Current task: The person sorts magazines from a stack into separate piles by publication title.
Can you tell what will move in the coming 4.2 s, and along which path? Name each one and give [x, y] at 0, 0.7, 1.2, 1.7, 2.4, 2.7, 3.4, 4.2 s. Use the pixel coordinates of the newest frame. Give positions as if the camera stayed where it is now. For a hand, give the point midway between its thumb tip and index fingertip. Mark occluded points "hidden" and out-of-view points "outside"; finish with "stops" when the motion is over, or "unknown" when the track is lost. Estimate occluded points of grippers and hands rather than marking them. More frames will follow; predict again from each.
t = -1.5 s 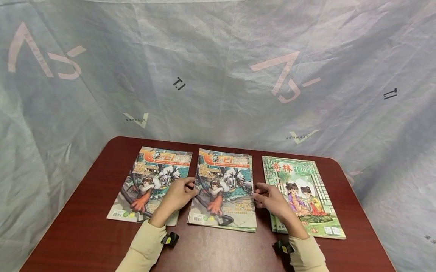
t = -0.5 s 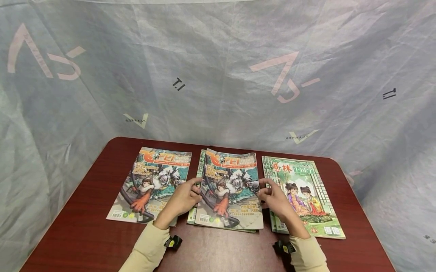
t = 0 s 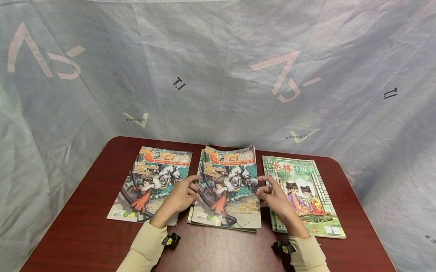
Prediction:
orange-titled comic magazine: [228, 186] [217, 183] [195, 180] [174, 181] [162, 185] stops
left hand: [199, 186] [187, 182] [164, 179] [143, 181] [129, 185] [128, 187] [132, 184] [131, 183]
right hand: [258, 186] [247, 183] [225, 181] [204, 181] [188, 184] [189, 187] [186, 185] [185, 187]

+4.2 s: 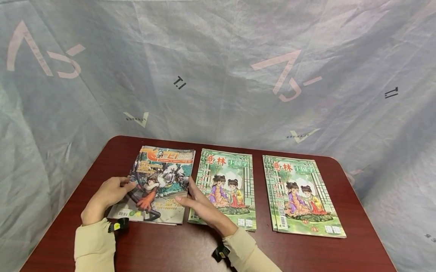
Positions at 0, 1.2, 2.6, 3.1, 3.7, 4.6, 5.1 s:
green magazine with two illustrated girls: [225, 187] [225, 187] [225, 187] [225, 187] [226, 186] [232, 191] [234, 190]
left hand: [131, 182] [163, 168] [197, 179] [199, 184] [200, 183] [203, 192] [206, 191]
right hand: [184, 186] [204, 179] [257, 183] [257, 185] [257, 186] [259, 189] [262, 188]

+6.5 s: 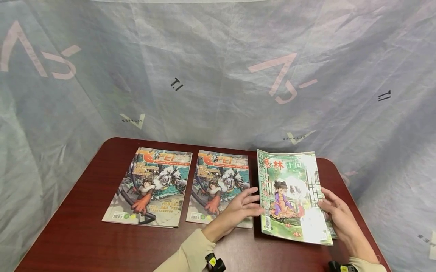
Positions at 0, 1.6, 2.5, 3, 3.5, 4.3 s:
green magazine with two illustrated girls: [291, 193] [306, 196] stops
left hand: [261, 198] [277, 205] [254, 189] [225, 174] [200, 163] [195, 167]

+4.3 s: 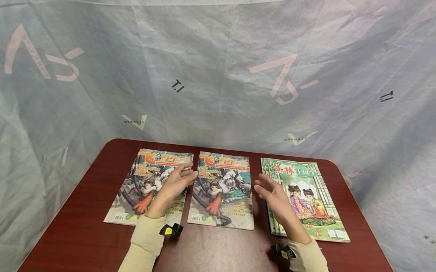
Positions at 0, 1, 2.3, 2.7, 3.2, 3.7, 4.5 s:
orange-titled comic magazine: [223, 189] [223, 188] [224, 189] [225, 192] [225, 190] [213, 185] [178, 184]
left hand: [196, 168] [202, 175] [200, 177] [199, 183] [198, 183] [187, 179] [154, 173]
right hand: [258, 180] [257, 184] [251, 187] [251, 186] [252, 186] [241, 180] [203, 179]

